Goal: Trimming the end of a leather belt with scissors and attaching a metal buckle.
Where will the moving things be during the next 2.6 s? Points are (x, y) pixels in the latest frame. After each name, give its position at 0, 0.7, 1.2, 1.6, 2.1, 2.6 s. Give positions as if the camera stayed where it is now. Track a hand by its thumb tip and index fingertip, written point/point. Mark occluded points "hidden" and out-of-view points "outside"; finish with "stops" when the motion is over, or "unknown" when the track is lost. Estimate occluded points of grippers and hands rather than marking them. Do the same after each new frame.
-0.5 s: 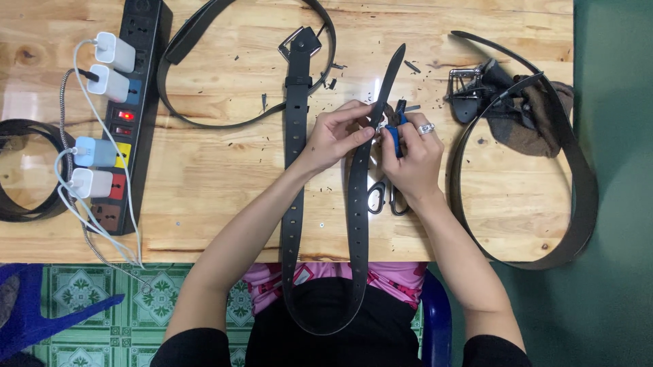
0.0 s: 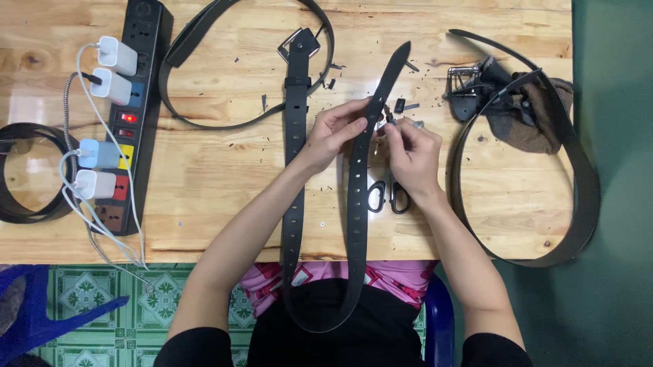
left hand: (366, 123)/(372, 100) (371, 128)/(376, 103) (369, 125)/(374, 103) (365, 123)/(370, 102) (373, 131)/(373, 100) (375, 134)/(372, 102)
right hand: (388, 123)/(391, 149) (383, 125)/(403, 138) stops

